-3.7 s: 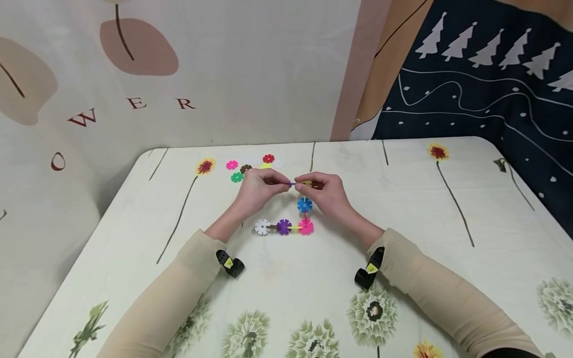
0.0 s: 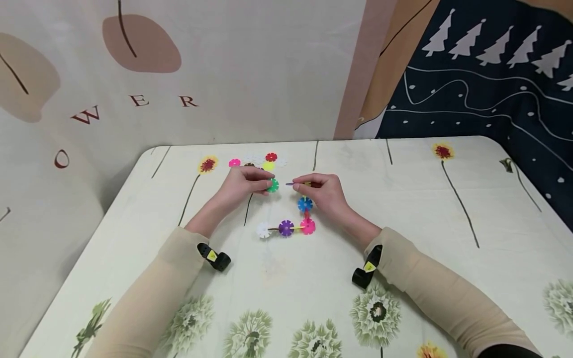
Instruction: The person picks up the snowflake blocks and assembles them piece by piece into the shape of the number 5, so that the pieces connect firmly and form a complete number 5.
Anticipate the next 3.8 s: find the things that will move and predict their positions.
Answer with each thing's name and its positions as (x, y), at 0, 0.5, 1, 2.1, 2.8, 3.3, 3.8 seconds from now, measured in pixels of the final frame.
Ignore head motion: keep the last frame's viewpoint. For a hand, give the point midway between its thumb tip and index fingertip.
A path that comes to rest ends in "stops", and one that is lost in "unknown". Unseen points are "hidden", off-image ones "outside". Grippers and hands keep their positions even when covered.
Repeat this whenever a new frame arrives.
green snowflake block: (273, 185) (282, 184) (284, 184) (286, 184) (290, 185) (294, 186) (291, 183)
purple snowflake block: (290, 184) (291, 183) (293, 182) (294, 183) (298, 184) stops
left hand: (260, 180) (269, 180) (271, 178) (274, 178) (277, 179) (282, 182) (278, 178)

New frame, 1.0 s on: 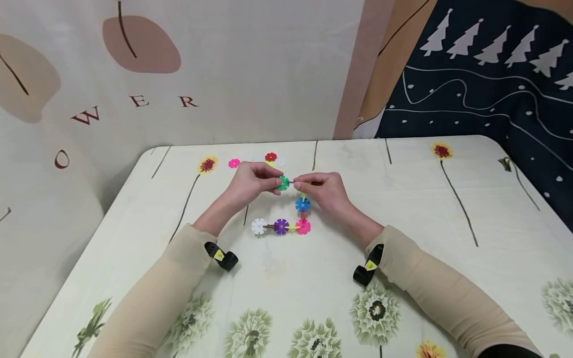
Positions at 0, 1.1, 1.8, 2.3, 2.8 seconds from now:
multicolored snowflake block assembly: (303, 212) (306, 210) (308, 212) (315, 209) (314, 208)

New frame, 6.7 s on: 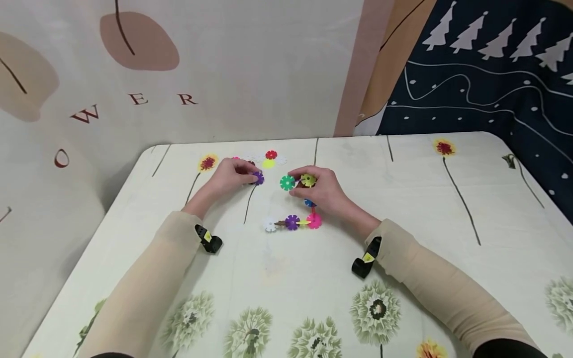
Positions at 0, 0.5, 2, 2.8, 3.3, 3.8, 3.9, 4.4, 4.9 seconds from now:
purple snowflake block: (259, 178) hidden (279, 178) stops

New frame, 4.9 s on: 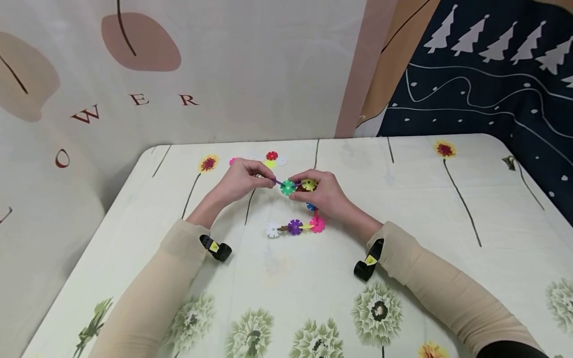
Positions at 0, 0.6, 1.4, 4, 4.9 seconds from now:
green snowflake block: (287, 188) (289, 187) (293, 182) (302, 186) (303, 184)
brown snowflake block: hidden hidden hidden (260, 188) (277, 187)
left hand: (262, 182) (264, 183) (265, 183) (248, 186) (266, 185)

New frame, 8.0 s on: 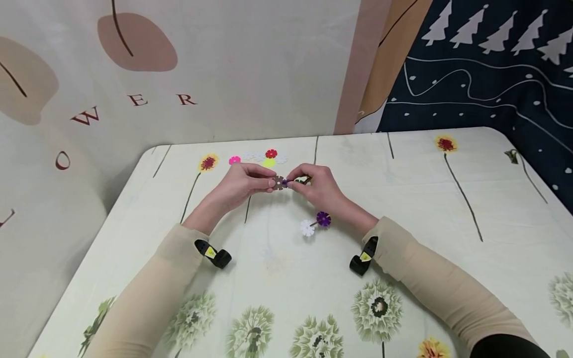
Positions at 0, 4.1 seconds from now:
brown snowflake block: (279, 183) (280, 195)
pink snowflake block: (235, 160) (257, 183)
left hand: (263, 179) (242, 181)
right hand: (275, 183) (269, 197)

